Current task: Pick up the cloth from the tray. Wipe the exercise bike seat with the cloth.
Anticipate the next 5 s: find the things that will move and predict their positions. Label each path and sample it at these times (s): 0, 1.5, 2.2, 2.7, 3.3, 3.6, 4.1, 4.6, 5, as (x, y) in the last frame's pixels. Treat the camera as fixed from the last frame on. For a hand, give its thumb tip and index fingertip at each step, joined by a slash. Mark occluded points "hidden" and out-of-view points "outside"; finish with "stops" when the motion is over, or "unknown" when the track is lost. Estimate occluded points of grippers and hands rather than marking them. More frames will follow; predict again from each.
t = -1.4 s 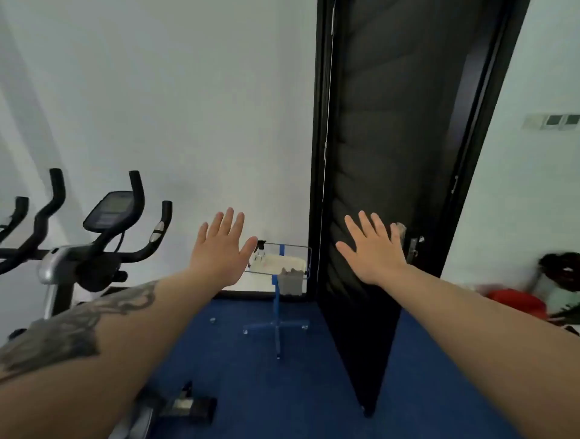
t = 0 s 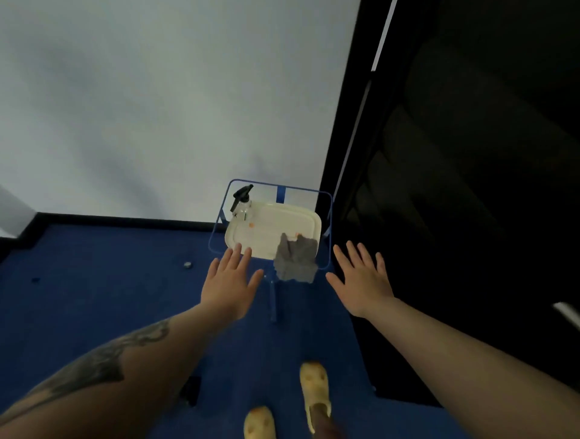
gray cloth: (295, 259) (289, 259) (221, 215) (68, 385) outside hidden hidden hidden hidden
left hand: (260, 266)/(247, 241) (256, 247)/(248, 229) (122, 229)/(89, 209) outside unknown
right hand: (328, 268)/(337, 241) (297, 248)/(299, 251) (218, 200)/(212, 195) (43, 383)/(35, 378) unknown

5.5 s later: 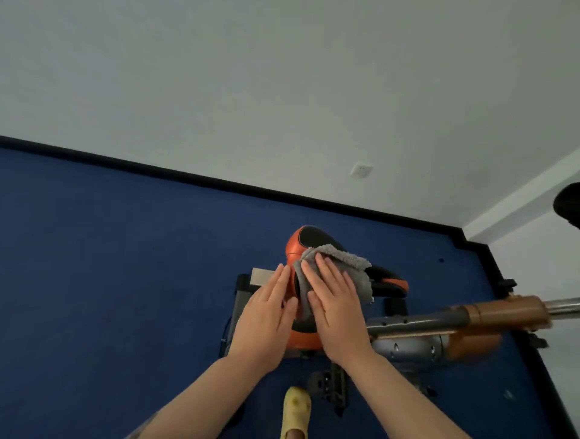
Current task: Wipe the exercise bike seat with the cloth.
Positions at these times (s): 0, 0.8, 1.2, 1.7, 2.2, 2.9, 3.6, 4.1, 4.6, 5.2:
gray cloth: (343, 270) (342, 266) (345, 265) (358, 268) (382, 273) (380, 276) (341, 254) (331, 242) (321, 235) (301, 240)
left hand: (295, 295)/(289, 259) (302, 290)/(294, 255) (310, 288)/(297, 255) (316, 289)/(299, 253) (338, 282)/(325, 247) (335, 276)/(323, 249) (314, 258)/(299, 232) (308, 257)/(297, 234) (310, 258)/(297, 236) (320, 276)/(299, 246)
right hand: (312, 289)/(307, 257) (307, 290)/(303, 259) (308, 293)/(306, 259) (329, 295)/(331, 263) (348, 292)/(357, 263) (382, 279)/(376, 257) (342, 265)/(338, 229) (333, 248)/(327, 217) (324, 255)/(311, 226) (305, 232)/(288, 220)

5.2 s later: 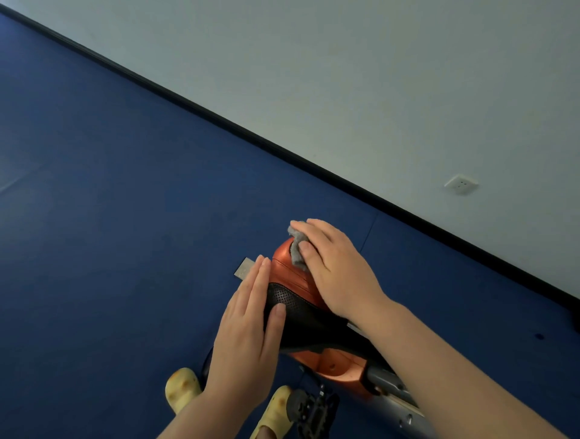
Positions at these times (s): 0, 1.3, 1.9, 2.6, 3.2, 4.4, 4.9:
gray cloth: (298, 249) (320, 253) (334, 266) (372, 300) (388, 333) (293, 321) (283, 340)
left hand: (283, 308)/(274, 258) (291, 297)/(309, 223) (318, 281)/(338, 235) (318, 260)/(336, 234) (317, 261)/(334, 233) (295, 276)/(343, 259) (316, 305)/(355, 291)
right hand: (305, 241)/(293, 218) (323, 245)/(321, 220) (341, 259)/(346, 248) (344, 281)/(357, 259) (334, 321)/(361, 287) (272, 309)/(314, 320) (280, 334)/(319, 360)

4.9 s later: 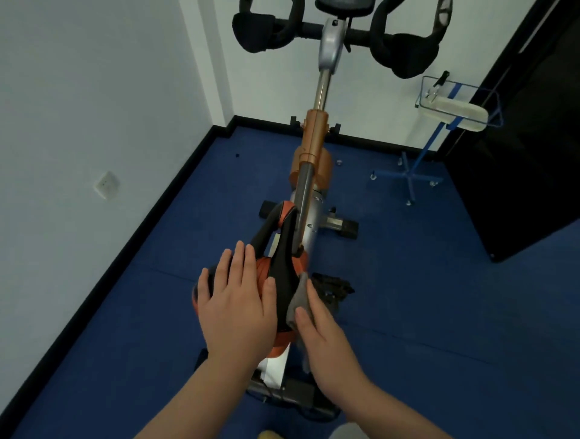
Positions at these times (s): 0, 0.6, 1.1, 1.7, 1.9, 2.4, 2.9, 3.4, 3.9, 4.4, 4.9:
gray cloth: (299, 300) (288, 258) (293, 225) (262, 208) (272, 231) (264, 237) (258, 248) (213, 271) (207, 320) (222, 325) (198, 307)
left hand: (267, 277)/(247, 249) (267, 276)/(248, 248) (275, 224)/(257, 207) (240, 265)/(209, 260) (238, 268)/(196, 269) (227, 275)/(194, 269) (233, 285)/(195, 279) (272, 291)/(232, 302) (288, 296)/(249, 304) (294, 302)/(258, 306) (301, 312)/(263, 304)
right hand: (296, 303)/(304, 270) (287, 250)/(284, 236) (287, 221)/(291, 209) (257, 235)/(233, 237) (256, 225)/(240, 239) (246, 234)/(242, 254) (230, 249)/(213, 266) (190, 276)/(202, 303) (192, 318)/(214, 318) (215, 339)/(227, 339) (186, 303)/(196, 324)

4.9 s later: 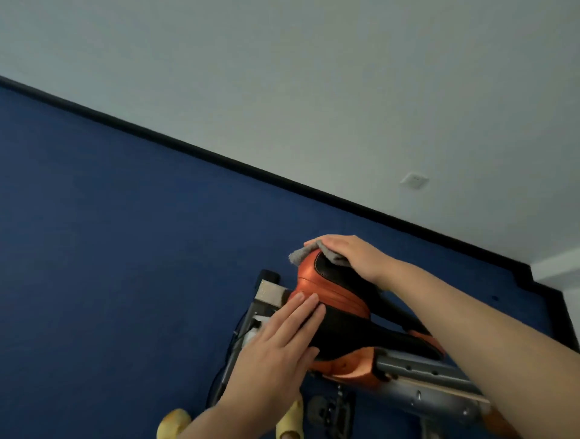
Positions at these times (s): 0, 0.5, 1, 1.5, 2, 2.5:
gray cloth: (319, 251) (386, 302) (390, 304) (414, 313) (376, 335) (339, 335)
left hand: (317, 348)/(324, 305) (321, 327)/(348, 300) (349, 322)/(373, 297) (340, 292)/(371, 298) (358, 282)/(391, 293) (356, 283)/(388, 293)
right hand: (322, 240)/(306, 252) (387, 279)/(383, 314) (395, 288)/(397, 317) (430, 302)/(408, 313) (388, 326)/(404, 353) (355, 337)/(380, 354)

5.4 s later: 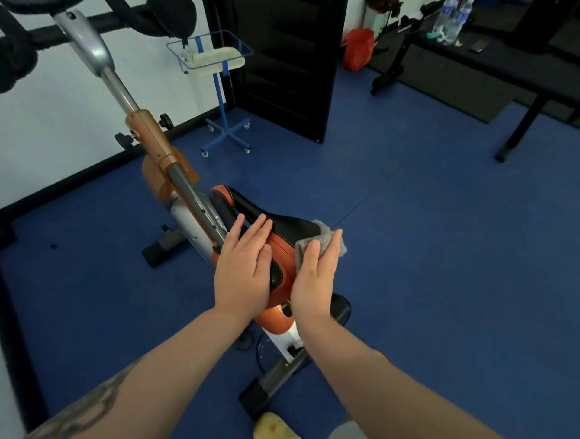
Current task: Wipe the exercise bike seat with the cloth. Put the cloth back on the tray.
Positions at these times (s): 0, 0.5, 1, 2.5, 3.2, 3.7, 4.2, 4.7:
gray cloth: (319, 243) (312, 242) (294, 230) outside outside outside outside outside
left hand: (266, 240)/(270, 216) (267, 240)/(270, 216) (270, 230)/(249, 212) outside outside outside outside outside
right hand: (316, 236)/(343, 221) (315, 243)/(322, 214) (292, 219)/(274, 212) outside outside outside outside outside

